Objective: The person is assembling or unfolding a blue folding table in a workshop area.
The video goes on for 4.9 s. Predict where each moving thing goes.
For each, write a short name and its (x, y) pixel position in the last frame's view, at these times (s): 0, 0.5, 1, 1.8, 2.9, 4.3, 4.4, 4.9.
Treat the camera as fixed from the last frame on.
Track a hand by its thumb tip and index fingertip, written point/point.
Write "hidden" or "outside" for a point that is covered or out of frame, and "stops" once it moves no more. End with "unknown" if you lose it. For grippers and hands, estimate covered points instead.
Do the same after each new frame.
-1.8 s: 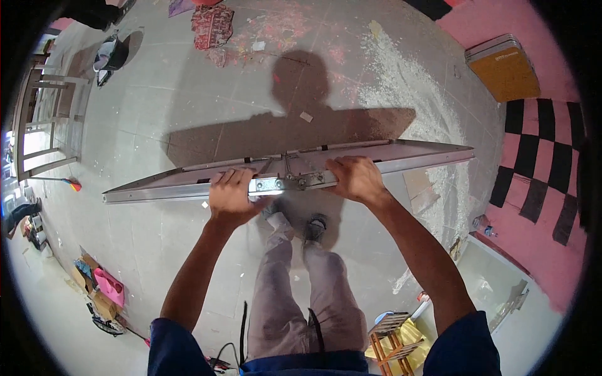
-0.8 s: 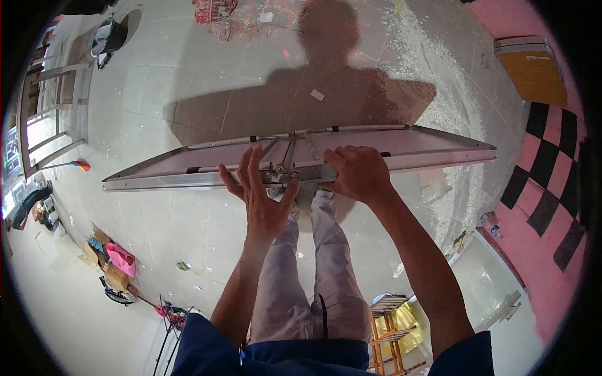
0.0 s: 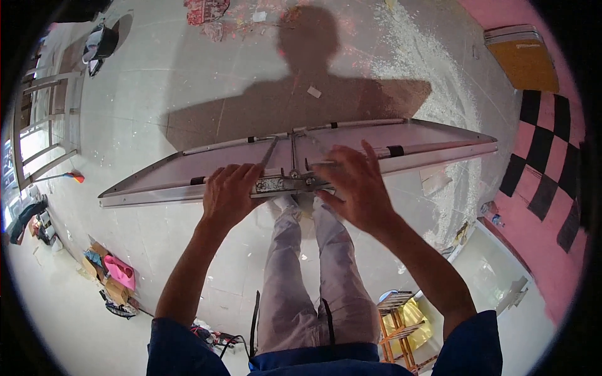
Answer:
blue folding table with aluminium frame: (293, 164) (294, 178) (296, 181) (292, 174) (349, 208) (326, 221) (318, 224) (316, 226)
left hand: (268, 194)/(260, 168) (271, 211)/(266, 190) (270, 212)/(265, 193) (271, 201)/(263, 180) (313, 226)/(329, 217) (291, 277)/(297, 271) (290, 283)/(295, 277) (286, 284)/(290, 275)
right hand: (323, 193)/(324, 167) (318, 205)/(311, 201) (313, 207)/(309, 198) (340, 186)/(344, 158) (379, 247)/(389, 231) (343, 155)/(344, 155) (329, 168)/(330, 162) (324, 180)/(324, 171)

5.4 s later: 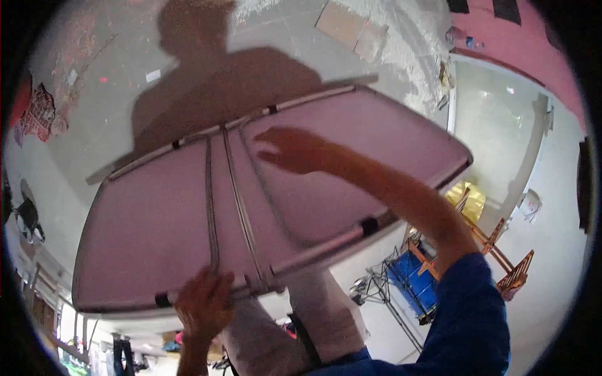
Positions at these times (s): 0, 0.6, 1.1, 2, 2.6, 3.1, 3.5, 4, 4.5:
blue folding table with aluminium frame: (243, 205) (235, 203) (243, 212) (245, 215) (235, 217) (234, 211) (224, 201) (228, 202) (226, 197)
left hand: (224, 292)/(227, 275) (205, 264)/(202, 237) (213, 279)/(213, 262) (225, 285)/(225, 266) (207, 285)/(212, 266) (200, 273)/(207, 248) (190, 270)/(190, 227) (215, 278)/(202, 234) (197, 265)/(203, 238)
right hand: (259, 152)/(256, 136) (263, 255)/(261, 236) (260, 283)/(258, 263) (258, 292)/(258, 282) (254, 296)/(251, 295) (241, 296)/(236, 294) (199, 285)/(192, 276) (352, 178)/(356, 174) (375, 139)/(378, 144)

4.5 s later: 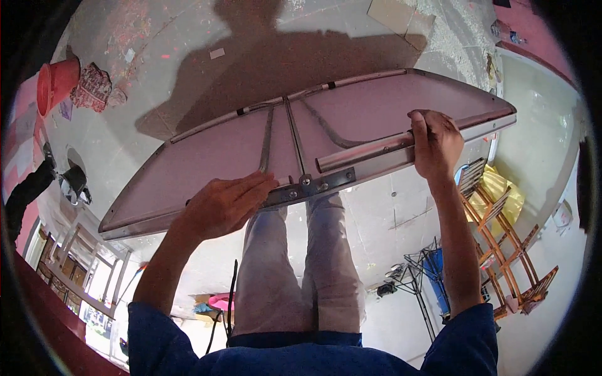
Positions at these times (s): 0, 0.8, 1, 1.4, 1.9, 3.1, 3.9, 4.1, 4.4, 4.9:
blue folding table with aluminium frame: (296, 149) (303, 163) (303, 164) (304, 163) (312, 151) (317, 165) (317, 169) (319, 171) (333, 165) (390, 131)
left hand: (263, 204)/(273, 180) (260, 247)/(269, 222) (259, 245)/(270, 223) (252, 240)/(266, 214) (231, 215)/(253, 179) (269, 246)/(277, 229) (275, 264)/(280, 251) (270, 280)/(275, 267) (267, 281)/(272, 271) (283, 225)/(293, 218)
right hand: (415, 114)/(418, 120) (393, 205)/(399, 194) (401, 206)/(395, 190) (405, 200)/(398, 186) (427, 176)/(423, 161) (374, 228)/(376, 221) (320, 89)/(323, 86) (328, 92)/(330, 88) (349, 79)/(355, 79) (454, 32)/(455, 16)

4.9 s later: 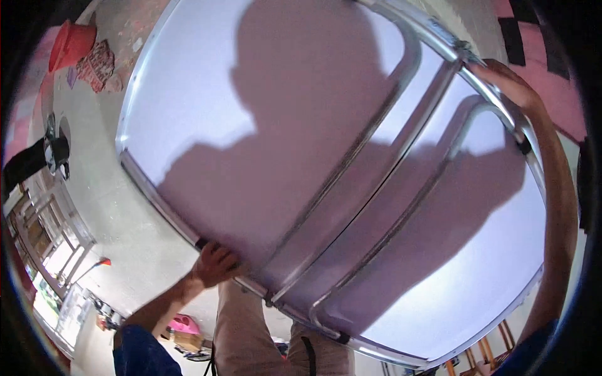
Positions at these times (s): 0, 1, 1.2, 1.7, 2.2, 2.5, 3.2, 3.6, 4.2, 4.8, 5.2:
blue folding table with aluminium frame: (376, 188) (456, 168) (457, 150) (480, 197) (439, 207) (432, 204) (430, 204) (427, 209) (440, 183) (459, 172) (441, 190)
left hand: (234, 270)/(245, 265) (292, 157)/(300, 140) (242, 89)/(90, 63) (266, 144)/(300, 97) (291, 186)/(302, 166) (281, 179)/(313, 149) (275, 177)/(300, 148) (264, 182)/(291, 152) (85, 61)/(84, 32) (98, 36)/(96, 15) (92, 58)/(85, 36)

